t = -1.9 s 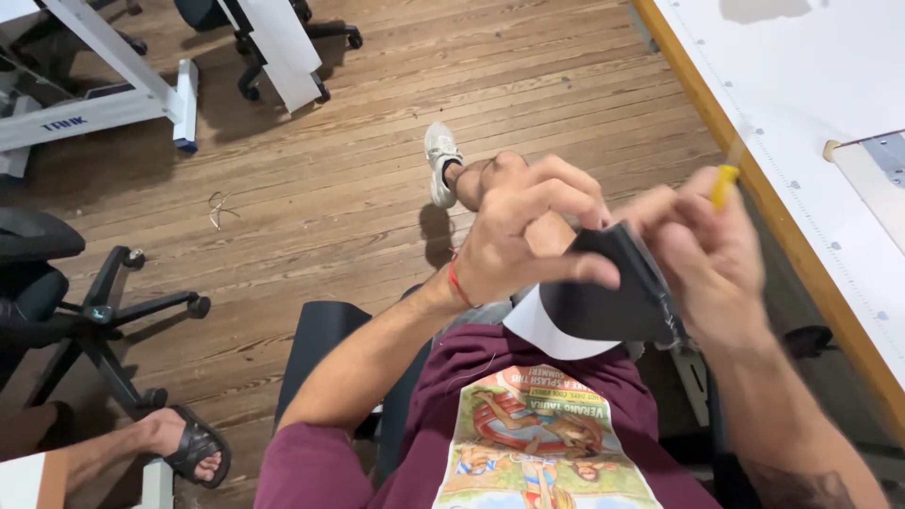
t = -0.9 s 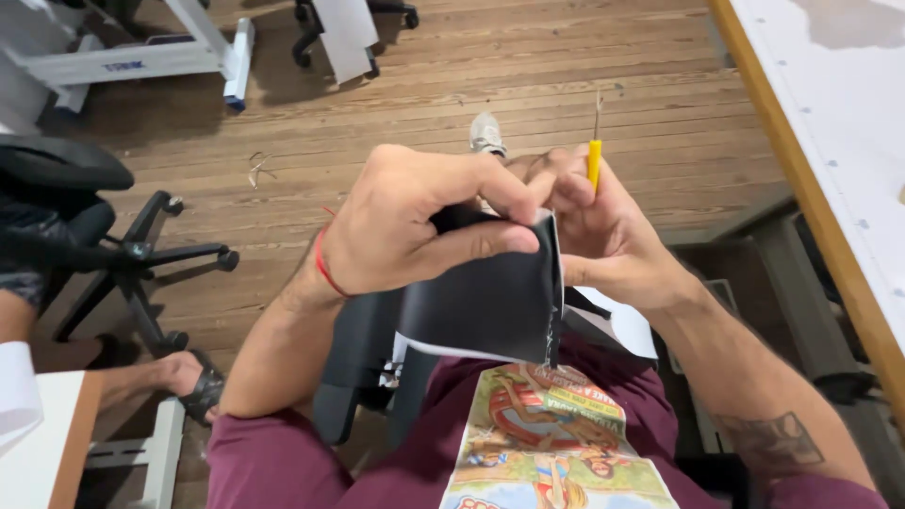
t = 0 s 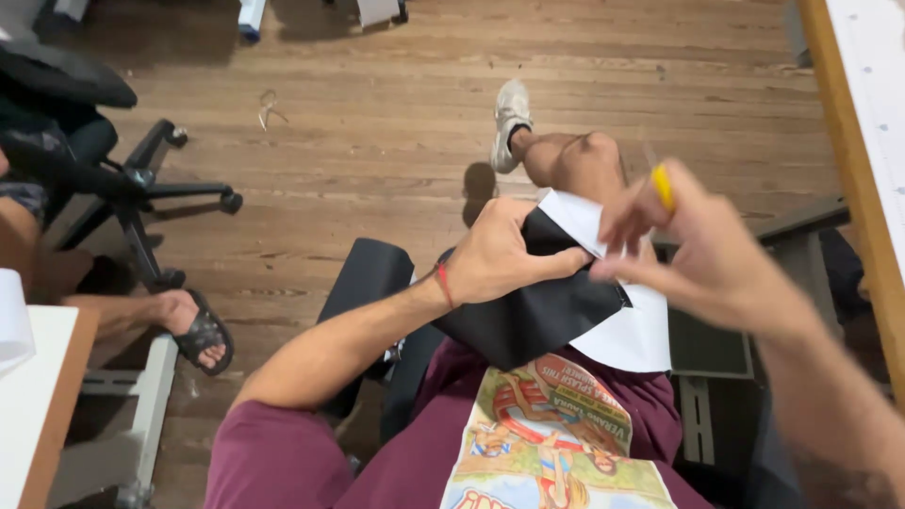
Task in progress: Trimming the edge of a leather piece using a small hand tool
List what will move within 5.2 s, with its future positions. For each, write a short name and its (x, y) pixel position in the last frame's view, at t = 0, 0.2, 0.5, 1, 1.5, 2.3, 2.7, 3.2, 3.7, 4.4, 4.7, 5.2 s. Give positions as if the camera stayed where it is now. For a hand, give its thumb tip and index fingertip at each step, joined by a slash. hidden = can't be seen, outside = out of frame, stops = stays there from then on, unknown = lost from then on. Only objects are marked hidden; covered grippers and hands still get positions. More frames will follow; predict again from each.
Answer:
black and white stitched leather piece: (554, 304) (546, 314) (554, 324) (562, 347) (573, 337) (558, 322) (559, 318) (565, 326) (568, 331) (566, 344) (564, 332) (560, 328)
yellow-handled seam ripper: (660, 181) (677, 223) (682, 246) (682, 271) (672, 276) (612, 360) (612, 357) (638, 344) (692, 311) (654, 373) (620, 374) (616, 366)
left hand: (586, 257)/(549, 258) (595, 270)/(562, 269) (599, 280)/(571, 289) (597, 328)/(555, 321) (601, 340)/(588, 322) (588, 329)/(573, 302) (590, 327)/(575, 311) (587, 335)/(567, 316) (592, 334)/(567, 334) stops
right hand: (595, 265)/(639, 224) (599, 291)/(669, 265) (610, 301)/(671, 287) (609, 323)/(665, 307) (615, 343)/(659, 314) (615, 363)/(643, 392) (617, 363)/(629, 387) (639, 350)/(638, 382) (610, 335)/(666, 336) (656, 368)/(658, 389) (619, 368)/(645, 400) (619, 370)/(635, 389)

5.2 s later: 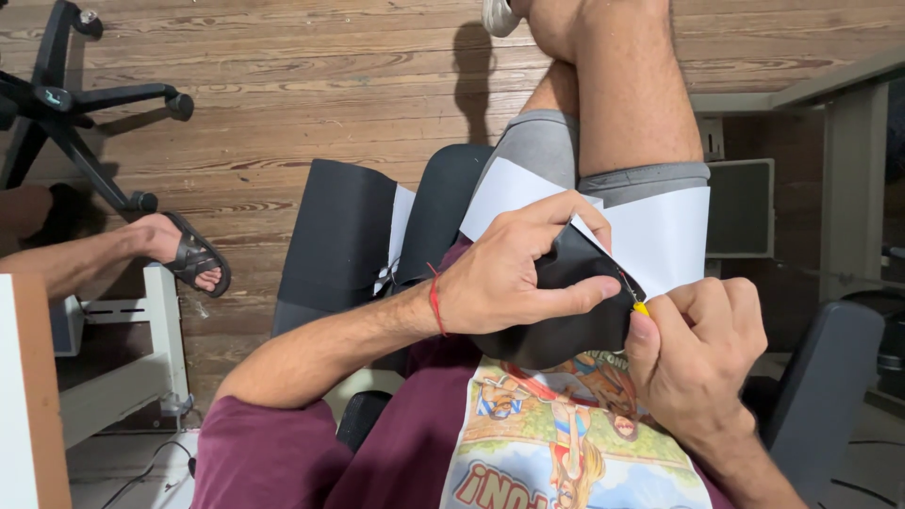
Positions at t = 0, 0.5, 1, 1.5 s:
yellow-handled seam ripper: (639, 307) (637, 299) (648, 300) (714, 300)
left hand: (612, 285)/(587, 276) (611, 280)/(600, 258) (595, 271)/(563, 256) (608, 304)/(590, 282)
right hand: (645, 318)/(660, 329) (647, 308)/(657, 332) (671, 309)/(650, 334) (632, 301)/(688, 313)

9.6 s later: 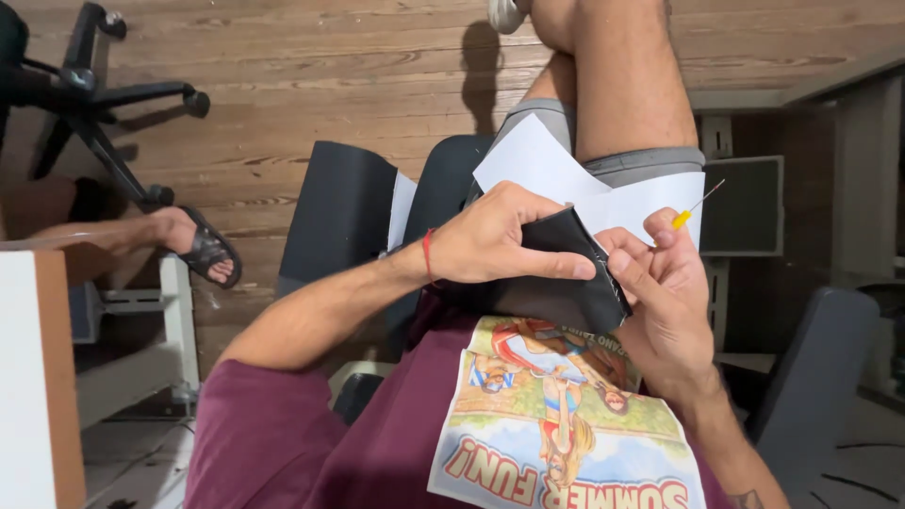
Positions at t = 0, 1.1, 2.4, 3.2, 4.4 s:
yellow-handled seam ripper: (684, 218) (629, 322) (657, 292) (730, 234) (629, 320)
left hand: (588, 273)/(563, 269) (600, 281)/(603, 266) (626, 299)/(631, 275) (613, 296)/(602, 283) (606, 291)/(615, 281)
right hand: (616, 255)/(656, 246) (630, 316)/(645, 336) (674, 294)/(630, 327) (633, 279)/(692, 265) (641, 319)/(641, 342)

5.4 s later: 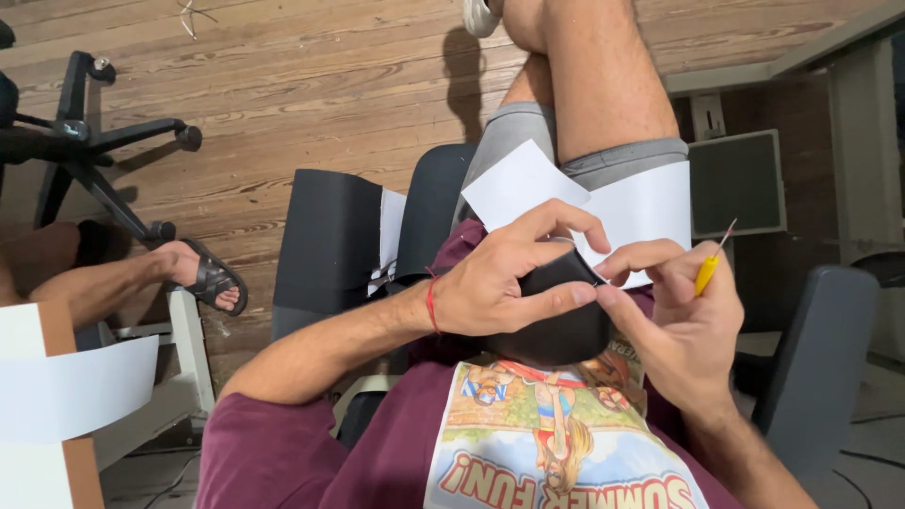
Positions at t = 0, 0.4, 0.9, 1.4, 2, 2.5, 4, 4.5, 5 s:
yellow-handled seam ripper: (708, 267) (674, 229) (624, 317) (609, 303) (609, 296) (689, 272) (606, 299) (607, 298) (619, 303)
left hand: (588, 292)/(597, 273) (587, 307)/(600, 309) (581, 280)/(595, 276) (580, 279)/(587, 273) (573, 285)/(576, 265) (580, 275)/(587, 272) (573, 270)/(571, 269) (576, 279)/(571, 274) (561, 258)/(544, 266)
right hand: (607, 290)/(678, 298) (611, 293)/(661, 273) (631, 319)/(646, 340) (609, 310)/(630, 330) (616, 301)/(637, 337) (636, 286)/(669, 307) (609, 300)/(629, 325) (615, 306)/(626, 334) (621, 311)/(627, 345)

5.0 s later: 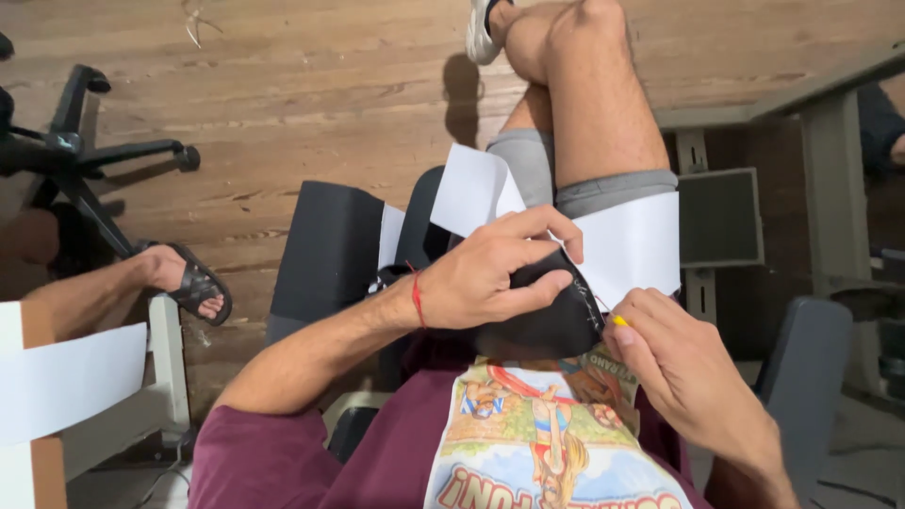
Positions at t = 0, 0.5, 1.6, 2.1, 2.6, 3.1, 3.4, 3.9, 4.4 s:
black and white stitched leather piece: (554, 300) (570, 304) (575, 313) (571, 322) (562, 320) (571, 325) (572, 328) (582, 327) (574, 328)
yellow-handled seam ripper: (618, 320) (700, 275) (617, 337) (616, 331) (615, 320) (698, 289) (707, 257) (695, 306) (618, 337)
left hand: (569, 273)/(550, 280) (585, 298)/(585, 291) (578, 302)/(576, 301) (583, 304)/(577, 307) (585, 301)/(572, 284) (592, 297)/(578, 301) (595, 309)/(587, 313) (584, 305)/(578, 305) (582, 305)/(581, 305)
right hand: (621, 327)/(625, 360) (605, 291)/(669, 301) (622, 332)/(642, 359) (623, 339)/(628, 357) (628, 324)/(639, 358) (601, 306)/(679, 319) (607, 299)/(673, 295) (703, 321)/(659, 334) (625, 337)/(635, 350)

